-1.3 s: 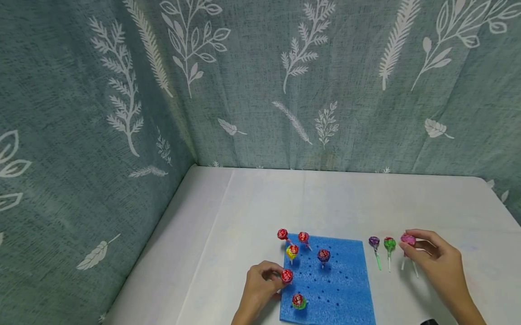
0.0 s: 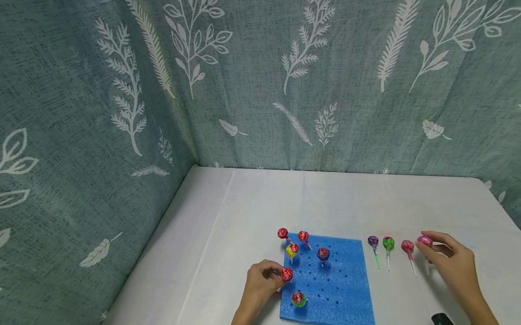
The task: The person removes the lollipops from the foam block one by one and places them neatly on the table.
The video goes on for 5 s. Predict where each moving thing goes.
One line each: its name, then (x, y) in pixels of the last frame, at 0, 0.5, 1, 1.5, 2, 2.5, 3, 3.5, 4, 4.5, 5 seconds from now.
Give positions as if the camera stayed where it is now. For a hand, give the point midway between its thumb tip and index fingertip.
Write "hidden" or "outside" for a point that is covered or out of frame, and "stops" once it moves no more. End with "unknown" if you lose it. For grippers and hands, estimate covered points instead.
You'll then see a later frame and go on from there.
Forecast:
right hand: (411, 236) (413, 240) (415, 241) (417, 242) (420, 235) (401, 234) (389, 235) (374, 237) (359, 243) (347, 245) (331, 247)

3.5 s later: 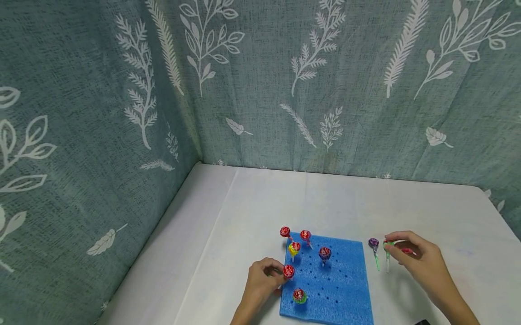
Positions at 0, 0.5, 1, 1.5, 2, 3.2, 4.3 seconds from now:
dark purple lollipop: (325, 255) (325, 255) (325, 255) (325, 255) (324, 254) (344, 248) (380, 246)
right hand: (376, 238) (361, 243) (349, 245) (332, 247) (315, 251) (334, 244) (369, 243)

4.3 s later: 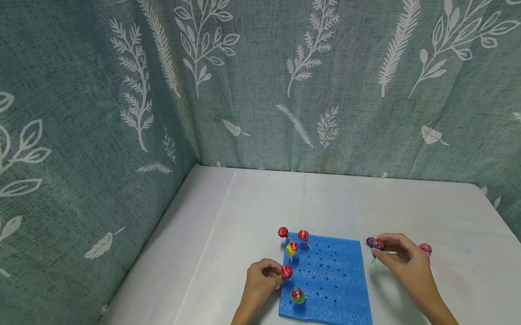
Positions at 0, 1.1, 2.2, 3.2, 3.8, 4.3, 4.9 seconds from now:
dark purple lollipop: (378, 245) (405, 242) (430, 240) (444, 247) (449, 251) stops
right hand: (366, 242) (394, 237) (418, 236) (430, 241) (438, 244) (440, 246) (437, 249)

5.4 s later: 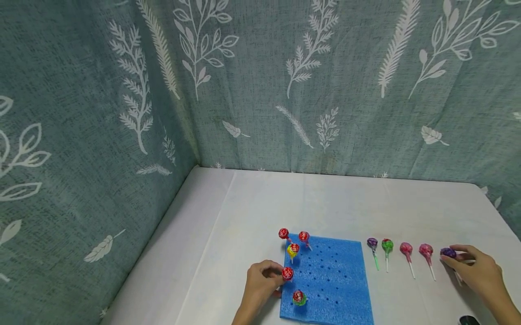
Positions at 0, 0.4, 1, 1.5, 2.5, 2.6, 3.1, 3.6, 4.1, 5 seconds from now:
right hand: (440, 251) (442, 247) (433, 238) (433, 245) (443, 270) (444, 271) (441, 258) (431, 244) (407, 242) (363, 238)

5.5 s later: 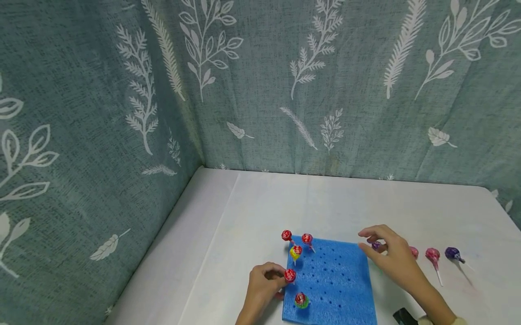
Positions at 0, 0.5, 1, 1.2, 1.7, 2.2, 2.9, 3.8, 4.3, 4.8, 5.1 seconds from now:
red and pink lollipop: (307, 240) (307, 240) (307, 240) (307, 240) (307, 240) (307, 239) (310, 240) (321, 238) (330, 241) (342, 245) (347, 246)
right hand: (351, 238) (335, 235) (322, 233) (318, 233) (304, 235) (294, 239) (299, 239) (308, 236) (318, 238) (330, 242) (335, 243)

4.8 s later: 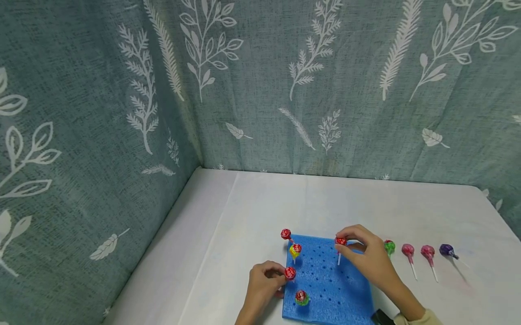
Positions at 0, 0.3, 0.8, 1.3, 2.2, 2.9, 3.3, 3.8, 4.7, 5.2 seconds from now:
red and pink lollipop: (340, 243) (346, 244) (359, 248) (372, 248) (385, 266) (384, 282) (385, 282) (385, 280) (384, 288) hidden
right hand: (329, 239) (334, 240) (346, 243) (358, 244) (370, 258) (368, 274) (370, 277) (369, 275) (364, 265) (345, 268)

